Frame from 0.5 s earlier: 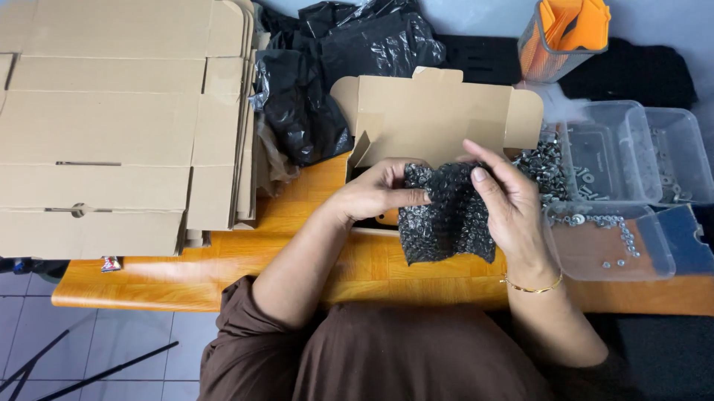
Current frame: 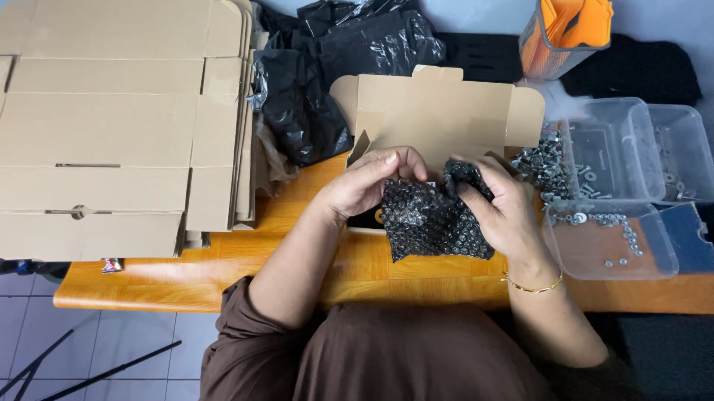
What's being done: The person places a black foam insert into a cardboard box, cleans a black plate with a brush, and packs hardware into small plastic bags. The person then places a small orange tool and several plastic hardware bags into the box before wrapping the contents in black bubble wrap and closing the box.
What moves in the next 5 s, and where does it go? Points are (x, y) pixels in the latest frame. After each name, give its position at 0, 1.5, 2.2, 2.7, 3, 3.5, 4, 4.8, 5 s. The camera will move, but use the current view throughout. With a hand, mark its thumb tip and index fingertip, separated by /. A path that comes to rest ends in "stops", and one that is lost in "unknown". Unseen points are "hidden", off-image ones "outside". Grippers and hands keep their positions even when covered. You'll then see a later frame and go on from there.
black bubble wrap sheet: (438, 216) (414, 213) (415, 211) (415, 208) (424, 205) (421, 206) (423, 208) (430, 202) (433, 206)
left hand: (406, 159)/(432, 176) (416, 159)/(410, 137) (413, 162)/(410, 148) (416, 161)/(399, 163) (418, 162)/(401, 163) (413, 162)/(397, 162) (414, 162)/(397, 160) (412, 157)/(398, 155) (418, 168)/(410, 156)
right hand: (457, 184)/(454, 157) (447, 190)/(444, 179) (450, 187)/(444, 177) (459, 184)/(455, 180) (472, 183)/(470, 184) (466, 190)/(470, 191) (468, 183)/(469, 186) (477, 180)/(475, 182) (477, 179)/(475, 176)

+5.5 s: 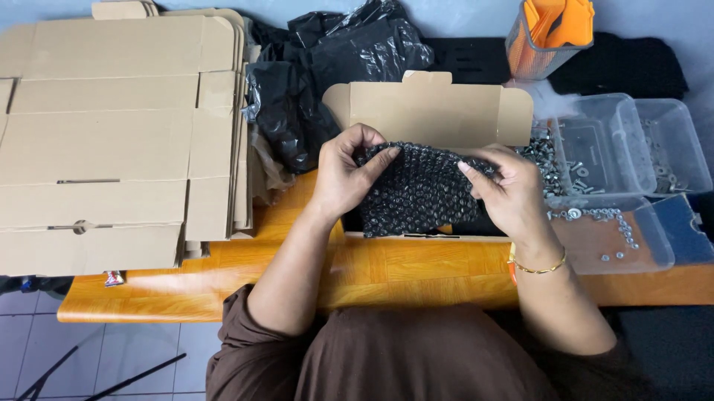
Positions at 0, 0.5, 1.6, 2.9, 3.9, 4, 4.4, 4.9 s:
black bubble wrap sheet: (421, 187) (428, 159) (419, 188) (414, 187) (415, 186) (414, 184) (421, 182) (433, 180)
left hand: (395, 151)/(384, 149) (402, 165)/(392, 158) (380, 151)/(369, 129) (405, 160)/(392, 148) (399, 152)/(383, 158) (397, 151)/(382, 157) (397, 150)/(382, 155) (403, 161)/(391, 155)
right hand: (462, 164)/(459, 155) (465, 176)/(462, 165) (463, 149)/(465, 160) (459, 166)/(458, 178) (463, 174)/(471, 193) (462, 174)/(472, 195) (468, 167)/(474, 183) (466, 155)/(470, 170)

